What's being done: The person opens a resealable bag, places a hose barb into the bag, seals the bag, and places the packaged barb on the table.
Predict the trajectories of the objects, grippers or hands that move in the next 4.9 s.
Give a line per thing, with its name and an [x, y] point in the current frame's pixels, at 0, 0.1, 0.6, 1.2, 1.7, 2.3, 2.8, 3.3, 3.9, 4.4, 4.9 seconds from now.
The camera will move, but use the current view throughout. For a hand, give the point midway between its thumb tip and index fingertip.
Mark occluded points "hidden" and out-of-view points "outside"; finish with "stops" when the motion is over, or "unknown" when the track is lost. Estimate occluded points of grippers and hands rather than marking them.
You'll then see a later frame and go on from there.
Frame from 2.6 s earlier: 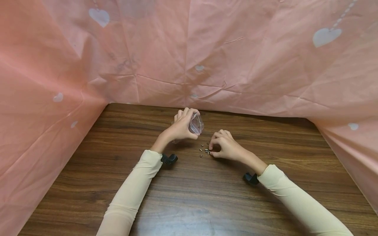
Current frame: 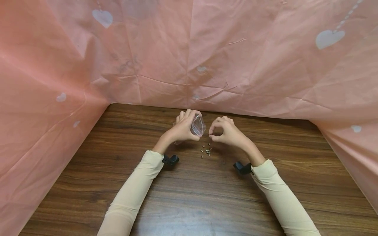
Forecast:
small metal hose barb: [210, 136] [209, 134] [207, 130] [206, 128] [205, 126] [204, 126] [204, 127] [203, 127] hidden hidden hidden
right hand: [214, 136] [214, 135] [212, 131] stops

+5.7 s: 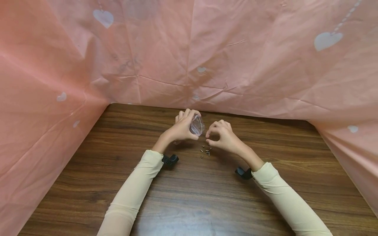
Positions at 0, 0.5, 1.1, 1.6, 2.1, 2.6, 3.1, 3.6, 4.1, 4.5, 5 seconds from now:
small metal hose barb: [201, 157] [201, 157] [201, 157] [201, 157] [201, 157] [202, 157] [202, 157] [202, 158] [203, 156] [203, 152] [206, 140]
right hand: [211, 140] [209, 149] [207, 155] [206, 157] [205, 158] [206, 158] [207, 158] [208, 159] [209, 157] [209, 154] [211, 141]

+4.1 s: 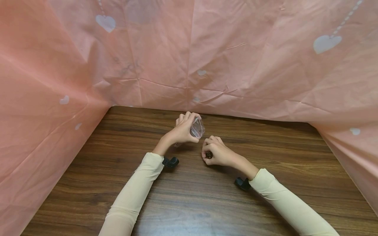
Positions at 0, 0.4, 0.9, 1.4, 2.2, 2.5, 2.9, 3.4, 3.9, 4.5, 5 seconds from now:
small metal hose barb: [203, 159] [204, 154] [207, 142] [207, 133] [205, 129] [205, 128] [203, 128] [201, 128] hidden hidden hidden
right hand: [209, 160] [209, 157] [211, 143] [212, 133] [210, 130] [209, 129] [208, 129] [206, 129] [208, 130] [210, 137] [211, 146]

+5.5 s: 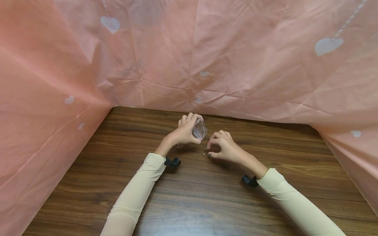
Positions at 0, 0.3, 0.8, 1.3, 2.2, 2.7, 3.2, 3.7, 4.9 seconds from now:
small metal hose barb: [211, 158] [211, 158] [211, 158] [211, 157] [212, 158] [212, 158] [212, 156] [211, 149] [208, 133]
right hand: [212, 152] [213, 154] [215, 157] [216, 159] [217, 160] [217, 160] [217, 157] [215, 150] [214, 134]

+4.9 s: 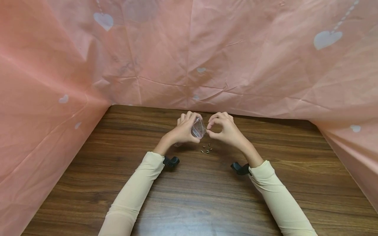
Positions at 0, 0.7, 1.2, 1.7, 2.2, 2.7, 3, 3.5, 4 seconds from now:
right hand: [211, 132] [209, 131] [207, 131] [206, 132] [207, 132] [207, 131] [208, 132] [211, 136] [215, 142]

